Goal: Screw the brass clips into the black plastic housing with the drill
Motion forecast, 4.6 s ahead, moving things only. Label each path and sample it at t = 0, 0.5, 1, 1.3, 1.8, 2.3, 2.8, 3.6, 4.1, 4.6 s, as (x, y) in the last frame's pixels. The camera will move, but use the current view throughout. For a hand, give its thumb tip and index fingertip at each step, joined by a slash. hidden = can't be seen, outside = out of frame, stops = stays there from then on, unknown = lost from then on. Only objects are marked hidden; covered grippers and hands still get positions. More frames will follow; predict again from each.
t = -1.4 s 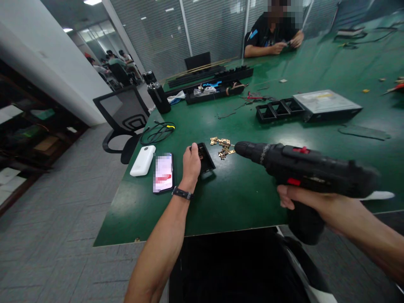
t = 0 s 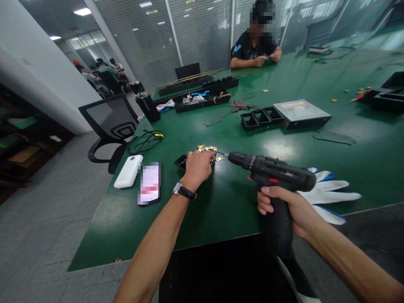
black cordless drill: (275, 179) (279, 182) (277, 180) (277, 181) (280, 187) (276, 193) (273, 195) (269, 194) (264, 198) (277, 197)
small brass clip with screw: hidden (202, 151) (206, 169) (205, 162) (203, 148) (194, 150) (192, 152) (188, 149) (189, 146) (196, 139)
left hand: (209, 162)/(214, 162) (203, 153)/(205, 151) (203, 157)/(205, 155) (207, 169)/(208, 170) (204, 146)/(200, 146) (193, 152)/(190, 151) (191, 153)/(189, 153) (190, 153)/(185, 152) (192, 151)/(186, 149) (201, 175)/(175, 151)
right hand: (261, 189)/(252, 184) (264, 190)/(267, 199) (261, 191)/(253, 187) (262, 191)/(258, 192) (262, 198)/(251, 192) (256, 207)/(244, 191) (252, 208)/(240, 190) (256, 210)/(237, 196) (255, 211)/(234, 193) (266, 211)/(243, 191)

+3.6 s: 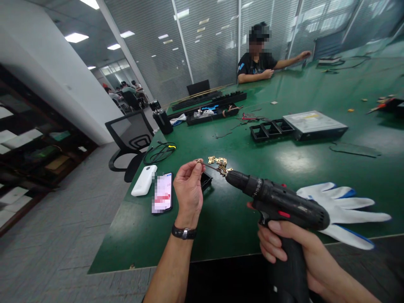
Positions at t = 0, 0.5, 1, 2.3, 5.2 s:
black cordless drill: (282, 207) (277, 212) (290, 211) (303, 227) (278, 228)
black plastic housing: (205, 181) (205, 181) (205, 181) (210, 174) (197, 175)
small brass clip with screw: (200, 161) (201, 158) (207, 151) (204, 173) hidden
left hand: (202, 164)/(197, 163) (204, 163)/(198, 160) (211, 186)/(187, 162) (220, 188)/(203, 158) (212, 182)/(200, 168)
right hand: (269, 223)/(248, 208) (268, 225)/(246, 206) (279, 225)/(255, 204) (273, 241)/(290, 271) (277, 224)/(258, 221)

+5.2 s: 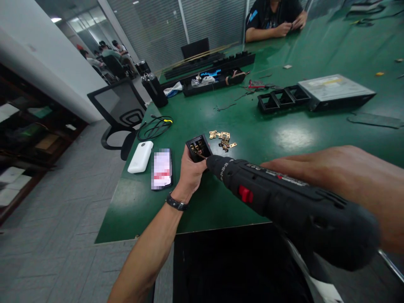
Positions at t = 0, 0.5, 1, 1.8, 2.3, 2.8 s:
black cordless drill: (294, 204) (303, 204) (299, 207) (288, 207) (282, 202) hidden
right hand: (291, 200)/(271, 197) (291, 202)/(279, 200) (288, 205)/(277, 198) (289, 207)/(280, 200) (290, 209)/(279, 200) unknown

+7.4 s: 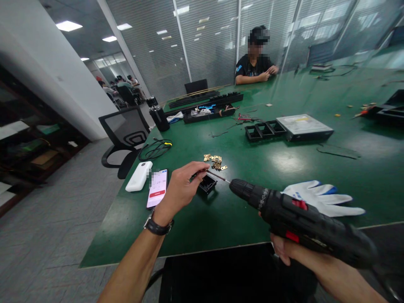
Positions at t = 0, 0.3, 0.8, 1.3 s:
black plastic housing: (206, 185) (206, 185) (206, 185) (199, 173)
left hand: (204, 173)/(211, 168) (206, 172)/(212, 164) (205, 177)/(187, 154) (212, 186)/(197, 156)

